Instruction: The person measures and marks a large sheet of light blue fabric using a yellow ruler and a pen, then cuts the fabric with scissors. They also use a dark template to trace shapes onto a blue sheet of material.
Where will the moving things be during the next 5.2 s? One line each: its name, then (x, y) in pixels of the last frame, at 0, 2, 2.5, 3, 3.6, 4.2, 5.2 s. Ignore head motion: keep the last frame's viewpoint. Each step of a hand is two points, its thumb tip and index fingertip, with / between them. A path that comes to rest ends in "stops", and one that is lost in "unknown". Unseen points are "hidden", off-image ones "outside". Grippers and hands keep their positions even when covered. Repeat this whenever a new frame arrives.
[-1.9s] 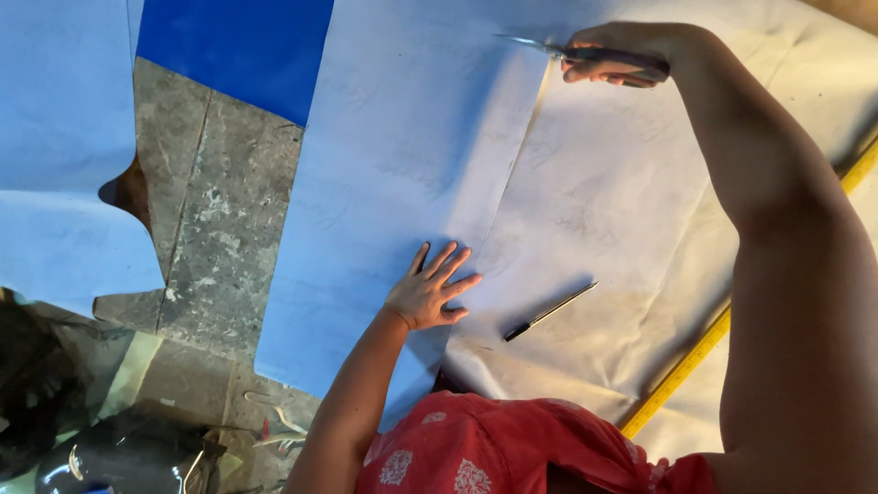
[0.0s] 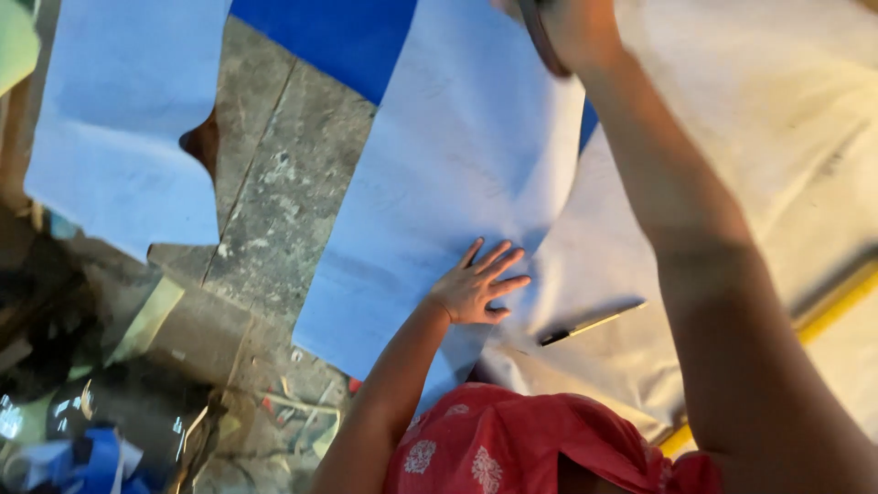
scissors with brown handles: (540, 34) (643, 305) (643, 305) (643, 305) (643, 305) (643, 305) (642, 260)
rectangular blue fabric piece with pale backing: (446, 192) outside outside outside outside outside (290, 480)
left hand: (507, 310)/(533, 279) (287, 476)/(275, 471) outside outside outside outside (296, 445)/(303, 432)
right hand: (523, 13)/outside outside outside outside outside outside (630, 280)/(667, 257)

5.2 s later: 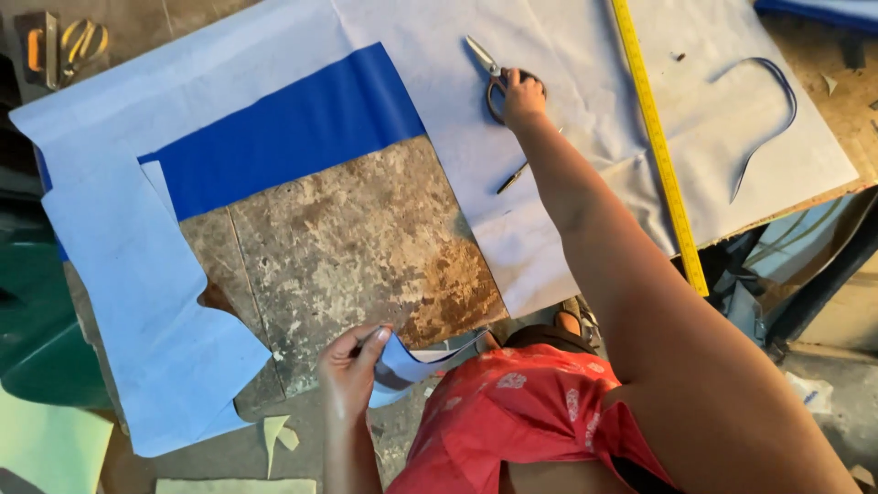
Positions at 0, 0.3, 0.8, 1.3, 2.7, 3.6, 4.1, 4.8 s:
scissors with brown handles: (502, 82) (503, 115) (619, 264) (647, 269) (621, 213) stops
rectangular blue fabric piece with pale backing: (407, 365) (420, 344) (583, 328) (603, 332) (384, 399) (476, 412) (485, 371) (488, 381)
left hand: (385, 332)/(383, 323) (409, 307)/(407, 303) (584, 276)/(581, 275) (602, 281)/(605, 273) unknown
right hand: (513, 100)/(511, 65) (499, 132)/(513, 135) (618, 290)/(602, 246) (654, 284)/(633, 252) (503, 219)/(489, 212) (495, 374)/(501, 355) (512, 289)/(518, 279) (511, 302)/(531, 290)

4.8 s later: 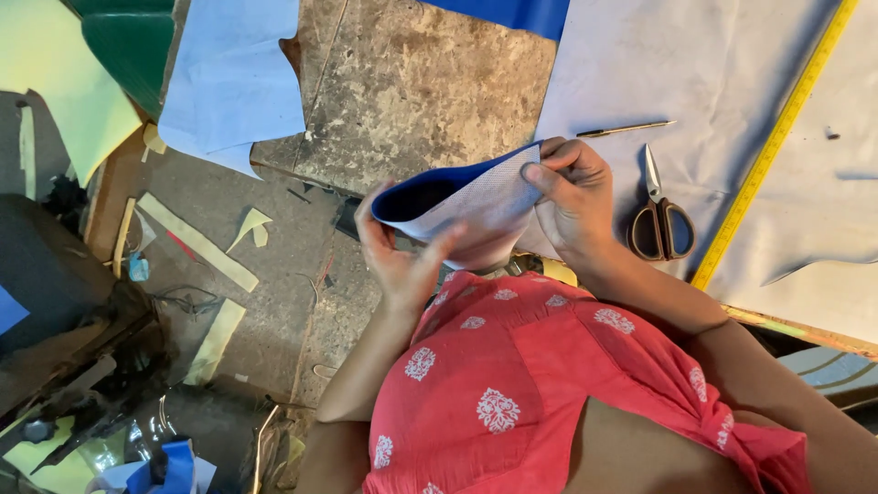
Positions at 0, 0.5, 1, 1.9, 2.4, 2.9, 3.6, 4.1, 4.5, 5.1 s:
scissors with brown handles: (657, 213) (657, 213) (657, 194) (544, 159) (734, 184) (820, 226) stops
ballpoint pen: (624, 129) (624, 129) (624, 129) (624, 129) (624, 129) (624, 129) (624, 129) (732, 126) (803, 129) (803, 129)
long yellow ruler: (782, 126) (782, 126) (782, 126) (782, 126) (782, 126) (802, 135) (688, 88) (766, 59) (863, 106) (636, 106)
rectangular blue fabric piece with pale backing: (464, 213) (456, 215) (447, 210) (485, 210) (426, 15) (478, 66) (523, 110) (527, 112) (554, 107) (560, 107)
left hand: (461, 232)/(386, 187) (379, 190)/(376, 186) (447, 129)/(445, 123) (509, 130)/(515, 124) outside unknown
right hand: (527, 169)/(549, 172) (529, 186)/(561, 183) (617, 218)/(631, 185) (515, 197)/(546, 152) (714, 184)/(740, 177) (730, 185)/(766, 191) (656, 135)/(679, 112) (751, 152)/(774, 140) (784, 228)/(809, 233) (698, 273)/(718, 273)

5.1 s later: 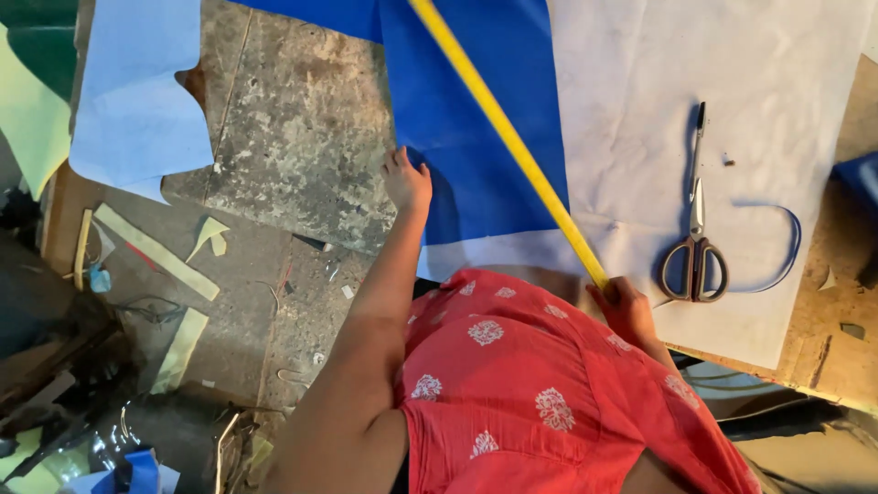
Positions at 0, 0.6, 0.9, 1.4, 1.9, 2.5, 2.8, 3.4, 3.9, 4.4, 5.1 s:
ballpoint pen: (697, 145) (697, 145) (697, 145) (697, 145) (697, 145) hidden hidden hidden (679, 128) outside outside
long yellow ruler: (505, 134) (551, 153) (565, 163) (502, 170) (511, 195) (516, 198) (503, 168) (505, 174) (495, 143) (474, 93) (473, 82)
rectangular blue fabric piece with pale backing: (477, 117) (475, 128) (481, 135) (500, 156) (510, 148) (490, 149) (490, 122) stops
left hand: (423, 163)/(402, 145) (415, 152)/(392, 151) (428, 142)/(416, 151) (457, 211)/(441, 221) (464, 108)/(439, 53) (469, 109)/(449, 60) (469, 103)/(450, 60) (471, 104)/(451, 58) (469, 101)/(450, 50) (474, 101)/(452, 48) (477, 95)/(452, 39)
right hand: (591, 290)/(611, 289) (584, 270)/(604, 267) (591, 272)/(609, 268) (575, 294)/(587, 285) (560, 301)/(569, 287) (556, 309)/(578, 300) (571, 329)/(588, 324) (621, 288)/(633, 287) (676, 151)/(684, 152) outside outside

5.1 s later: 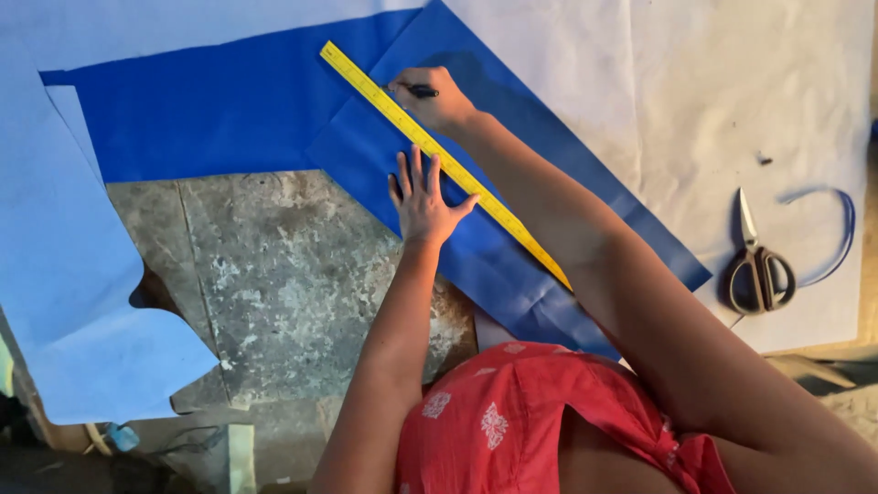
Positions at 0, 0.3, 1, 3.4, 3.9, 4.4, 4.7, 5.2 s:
ballpoint pen: (413, 89) (535, 219) (667, 303) outside outside outside outside outside
long yellow ruler: (473, 189) (483, 200) (610, 255) (718, 213) stops
left hand: (478, 194)/(433, 152) (480, 202)/(442, 161) (542, 273)/(544, 256) (670, 318)/(659, 282) (668, 319)/(664, 283) (670, 318)/(666, 281) (670, 315)/(660, 278) (662, 310)/(652, 275)
right hand: (395, 88)/(390, 92) (511, 212)/(525, 221) (634, 289)/(643, 289) outside unknown

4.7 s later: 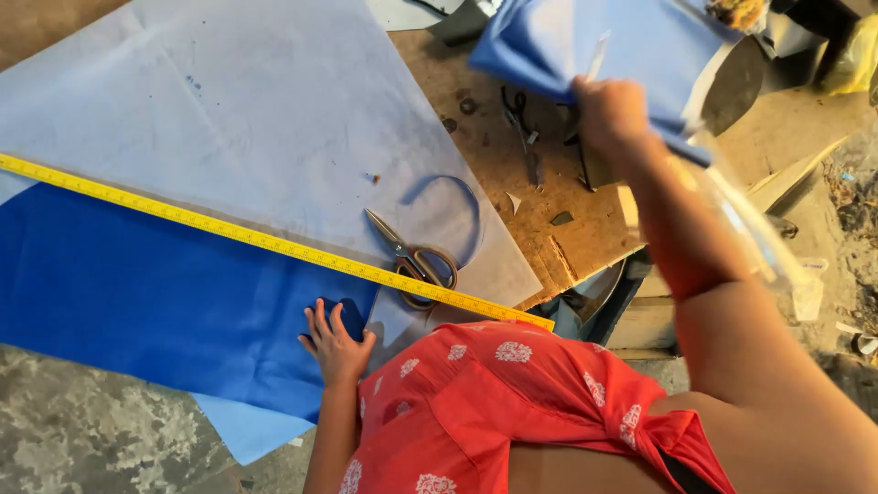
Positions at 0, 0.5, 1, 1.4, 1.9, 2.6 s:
ballpoint pen: (591, 75) (473, 185) (640, 10) (666, 7) (562, 11) (479, 62)
folded blue vinyl bundle with clear plastic: (617, 55) (538, 89) (521, 62) stops
large dark rubber template: (734, 85) (734, 85) (734, 85) outside outside outside
right hand: (593, 111)/(581, 97) (465, 205)/(462, 190) outside/(644, 11) outside/(678, 7) (536, 8)/outside (466, 65)/(465, 93)

